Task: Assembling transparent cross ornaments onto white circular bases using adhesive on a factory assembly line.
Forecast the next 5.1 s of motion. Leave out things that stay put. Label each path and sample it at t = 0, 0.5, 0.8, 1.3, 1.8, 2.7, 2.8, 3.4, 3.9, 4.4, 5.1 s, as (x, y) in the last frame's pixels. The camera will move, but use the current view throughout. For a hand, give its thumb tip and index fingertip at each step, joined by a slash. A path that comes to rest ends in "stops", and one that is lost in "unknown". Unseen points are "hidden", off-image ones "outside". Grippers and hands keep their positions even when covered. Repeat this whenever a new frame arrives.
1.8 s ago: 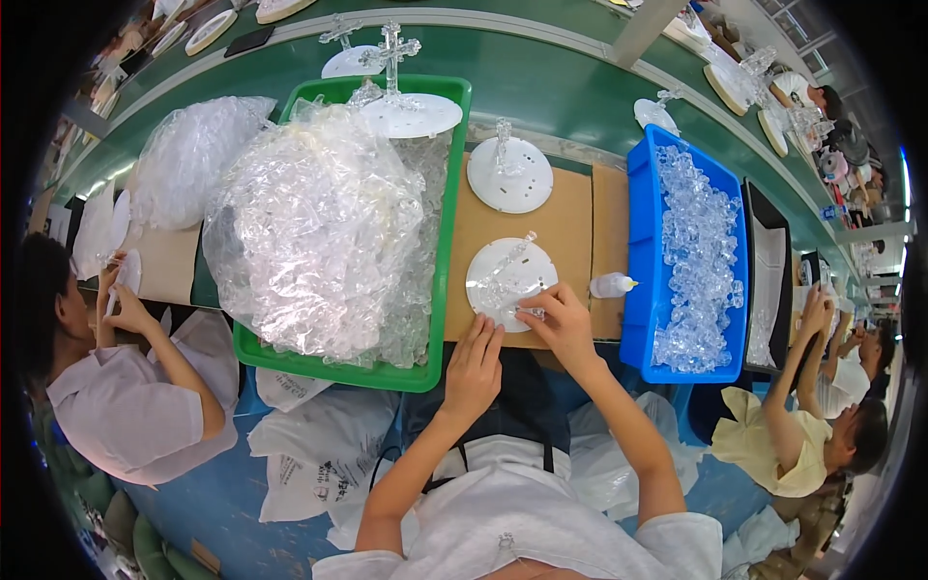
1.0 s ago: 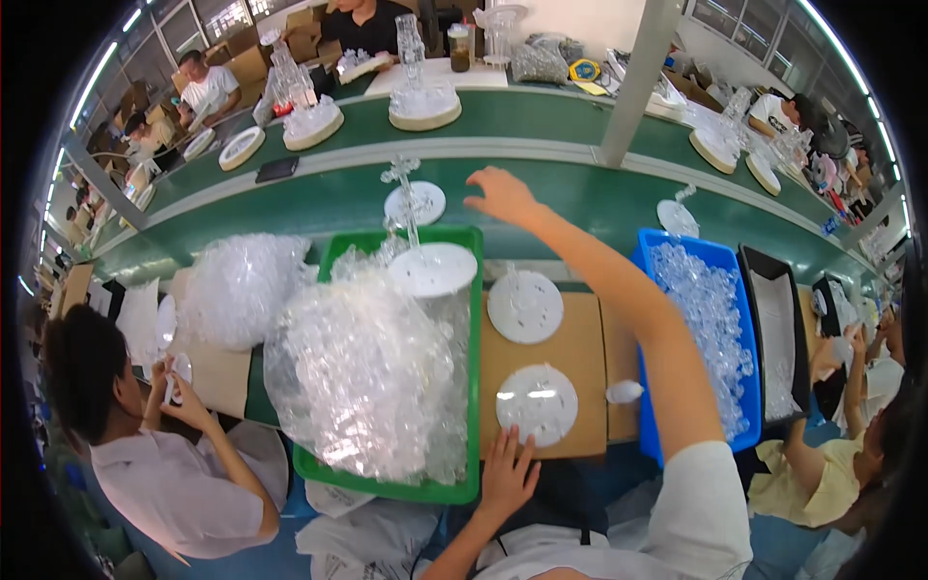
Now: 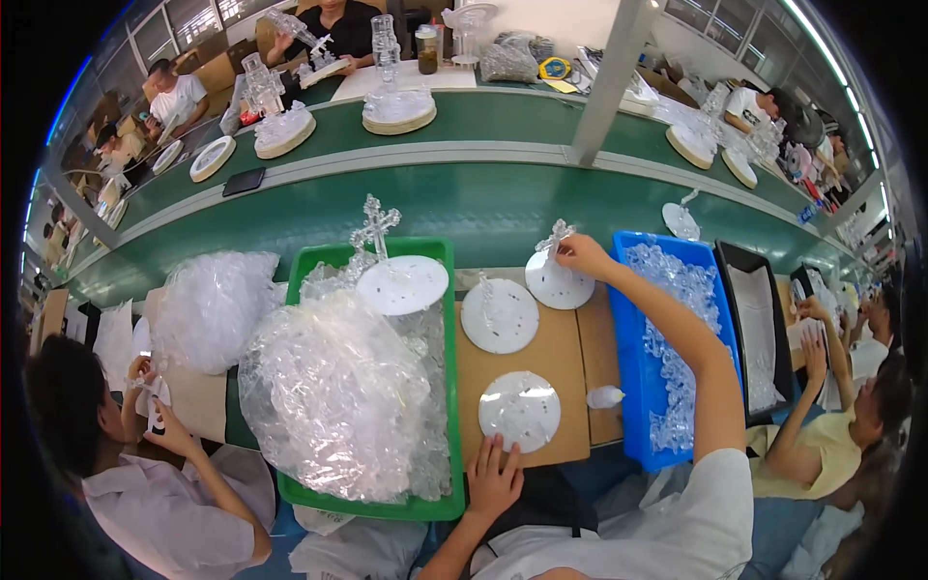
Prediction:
white round base with clear cross: (519, 410) (519, 410) (519, 410) (519, 410) (524, 390) (538, 384) (540, 384) stops
small glue bottle with yellow nozzle: (605, 397) (605, 397) (605, 397) (588, 446) (583, 440) (591, 440) (593, 441) (590, 452) (586, 453) (575, 454) (583, 457)
left hand: (518, 470)/(517, 444) (528, 466)/(522, 435) (536, 462)/(529, 429) (543, 460)/(534, 421) (543, 461)/(539, 417) (551, 456)/(552, 408) (543, 455)/(538, 412) (548, 452)/(541, 414) (549, 452)/(546, 414) (535, 446)/(537, 421) (532, 449)/(540, 421)
right hand: (552, 256)/(556, 250) (640, 398)/(653, 361) (593, 402)/(623, 384) (573, 450)/(587, 434) (566, 447)/(580, 432) (571, 449)/(582, 436) (572, 448)/(583, 434) (571, 457)/(582, 446) (567, 460)/(578, 448) (557, 461)/(569, 449) (565, 461)/(577, 450)

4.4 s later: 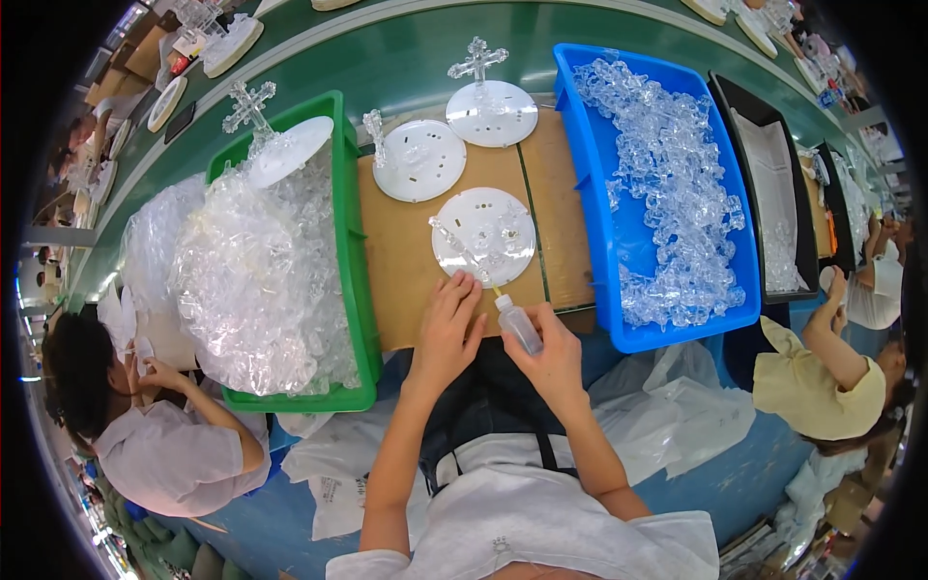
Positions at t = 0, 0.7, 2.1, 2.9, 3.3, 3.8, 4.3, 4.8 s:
white round base with clear cross: (483, 236) (483, 237) (468, 253) (456, 268) (454, 267) (419, 164) (412, 41) (432, 5)
small glue bottle with yellow nozzle: (519, 325) (531, 328) (570, 234) (569, 243) stops
left hand: (482, 316)/(479, 283) (480, 319)/(482, 283) (421, 207)/(421, 193) (444, 256)/(443, 237) (449, 260)/(445, 238) (432, 100)/(428, 58) (416, 16)/(414, 8) (251, 124)/(261, 100)
right hand: (510, 334)/(524, 317) (520, 334)/(536, 319) (553, 241)/(588, 219) (481, 296)/(484, 272) (472, 293)/(477, 282) (617, 359)/(639, 323) (695, 289)/(706, 266) (581, 129)/(567, 107)

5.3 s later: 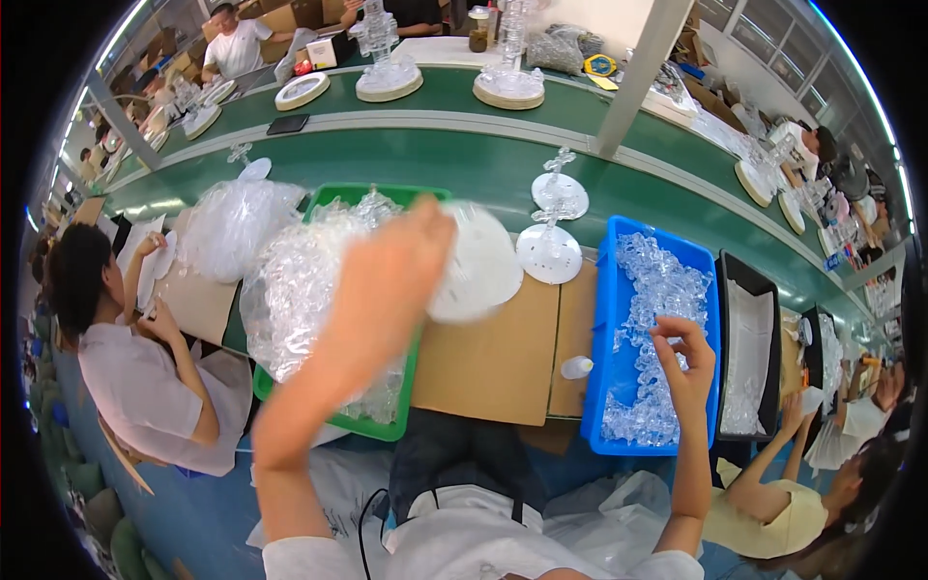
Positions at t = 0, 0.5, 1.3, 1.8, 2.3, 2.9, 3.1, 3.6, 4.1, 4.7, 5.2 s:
white round base with clear cross: (467, 262) (471, 370) (481, 364) stops
small clear plastic ornament: hidden hidden (516, 383) (501, 397) (493, 383) (482, 378) (484, 376) (494, 380) (494, 379) (482, 378) (478, 378)
left hand: (414, 251)/(431, 235) (483, 354)/(482, 337) (489, 422)/(477, 393) (482, 433)/(472, 402) (491, 436)/(484, 406) (484, 443)/(482, 411) (485, 443)/(483, 412) (488, 444)/(490, 415) (488, 443)/(492, 414) (489, 443)/(493, 414) (485, 437)/(489, 411)
right hand: (652, 333)/(653, 317) (400, 287)/(388, 263) (543, 377)/(528, 366) (519, 393)/(508, 382) (498, 399)/(509, 376) (485, 394)/(501, 386) (487, 393)/(505, 385) (506, 389)/(522, 378) (504, 388)/(521, 377) (487, 388)/(506, 376) (483, 387)/(501, 391)

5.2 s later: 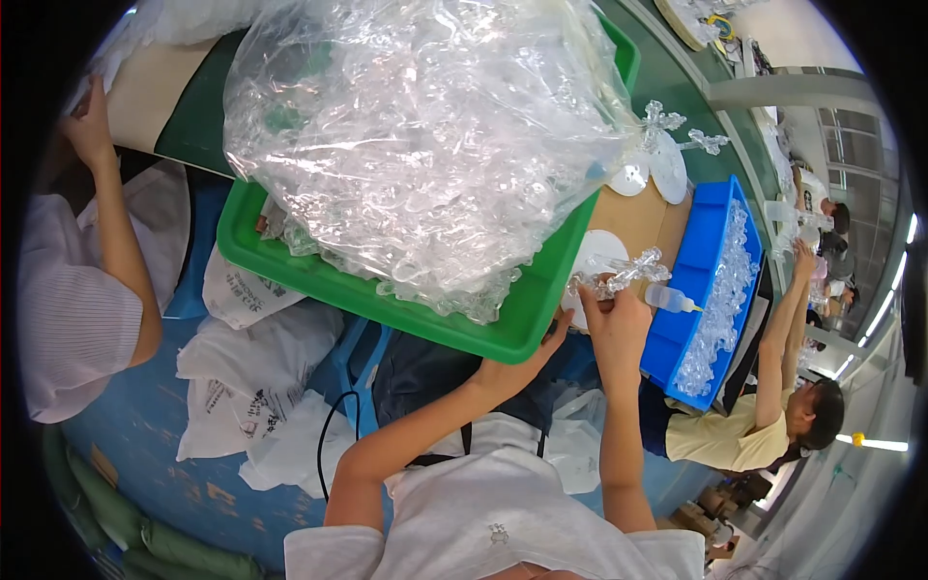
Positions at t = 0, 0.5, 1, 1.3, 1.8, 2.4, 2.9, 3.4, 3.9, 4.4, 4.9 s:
white round base with clear cross: (589, 42) (589, 42) (589, 42) (589, 42) (589, 42) (589, 42) (671, 126) (635, 29) (597, 52) (608, 54) (608, 54)
small glue bottle with yellow nozzle: (670, 299) (670, 299) (670, 299) (670, 299) (670, 299) (670, 299) (670, 299) (670, 299) (670, 299) (651, 293) (610, 320)
small clear plastic ornament: (599, 281) (591, 263) (596, 248) stops
small clear plastic figurine: hidden hidden (676, 279) (696, 293) (596, 270) (598, 269) (606, 269) stops
left hand: (544, 340)/(564, 312) (561, 332)/(560, 285) (544, 309)/(542, 266) (539, 307)/(538, 267) (551, 308)/(554, 266) (552, 312)/(569, 271) (548, 325)/(561, 287) (550, 317)/(567, 279) (550, 313)/(569, 275) (551, 312)/(566, 274) (573, 309)/(589, 271)
right hand: (585, 289)/(599, 298) (592, 281)/(608, 266) (678, 285)/(681, 269) (701, 304)/(704, 292) (602, 274)/(609, 269) (603, 281)/(616, 262) (714, 102)/(712, 92) (724, 33)/(724, 28) (663, 29)/outside (634, 300)/(662, 300) (603, 321)/(622, 313)

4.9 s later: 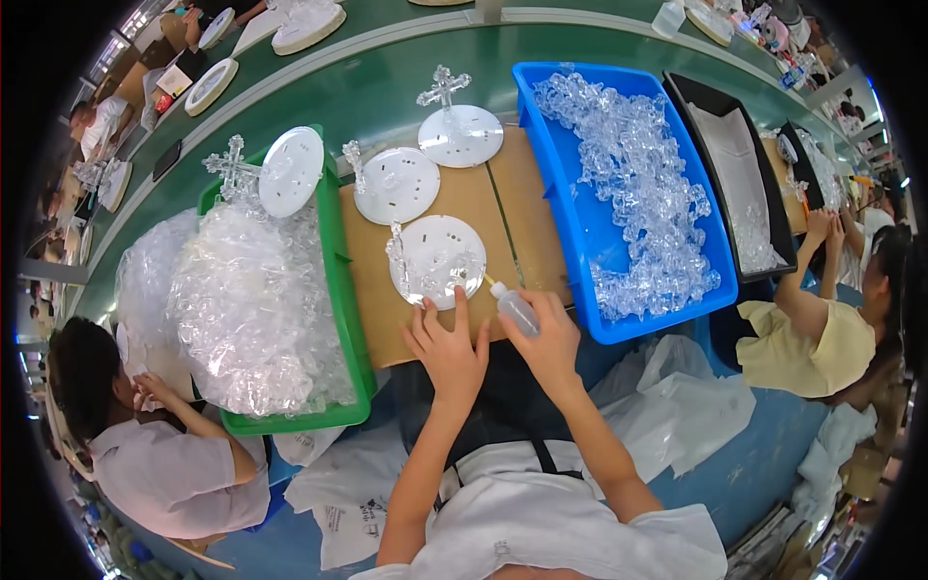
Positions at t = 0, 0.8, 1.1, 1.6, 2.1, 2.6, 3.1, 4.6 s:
white round base with clear cross: (436, 261) (444, 256) (448, 249) (451, 248) (467, 236) (453, 257) stops
left hand: (484, 324)/(460, 289) (486, 314)/(470, 279) (494, 313)/(478, 278) (497, 320)/(487, 291) (445, 214)/(453, 173) (472, 242)/(479, 220) (472, 246)/(480, 225) (484, 327)/(459, 288)

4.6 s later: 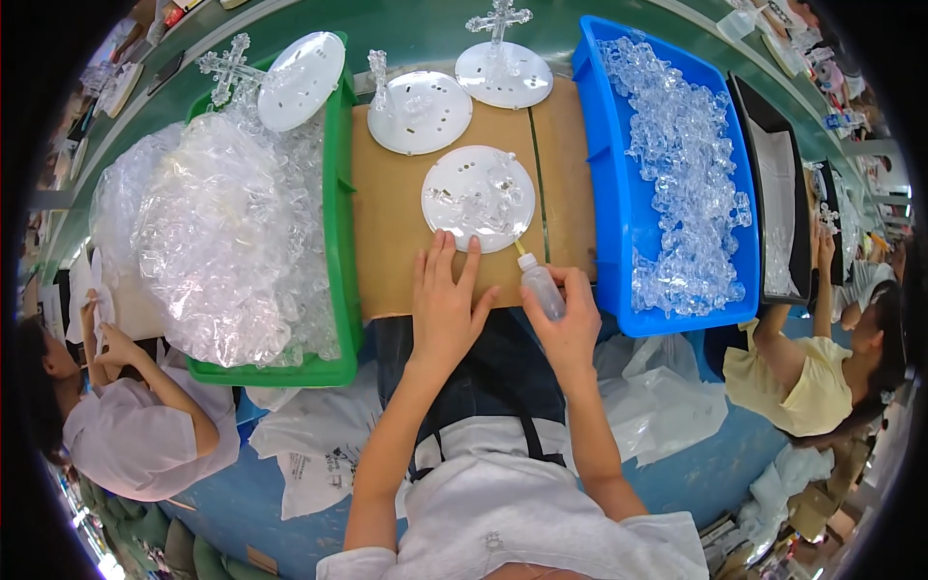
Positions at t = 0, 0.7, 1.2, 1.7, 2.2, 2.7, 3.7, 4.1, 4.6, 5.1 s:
white round base with clear cross: (477, 199) (482, 207) (482, 207) (482, 207) (482, 207) (469, 218) (454, 242) outside outside outside
white round base with clear cross: (300, 81) (300, 81) (300, 81) (300, 81) (300, 81) (300, 81) (300, 81) (300, 81) (300, 81) (277, 54)
small glue bottle with yellow nozzle: (541, 286) (550, 293) (542, 292) (553, 289) (555, 291) (569, 216) stops
left hand: (494, 288)/(475, 239) (500, 290)/(489, 247) (499, 288)/(491, 247) (499, 288)/(492, 247) (498, 288)/(492, 248) (481, 294)/(469, 259) (466, 324)/(460, 295) (456, 319)/(458, 291) (461, 307)/(457, 279) (448, 309)/(444, 283)
right hand: (528, 289)/(548, 273) (533, 296)/(557, 278) (529, 296)/(551, 278) (539, 291)/(559, 275) (539, 294)/(559, 276) (554, 223)/(586, 208) (459, 265)/(468, 238) outside outside outside/(273, 4)

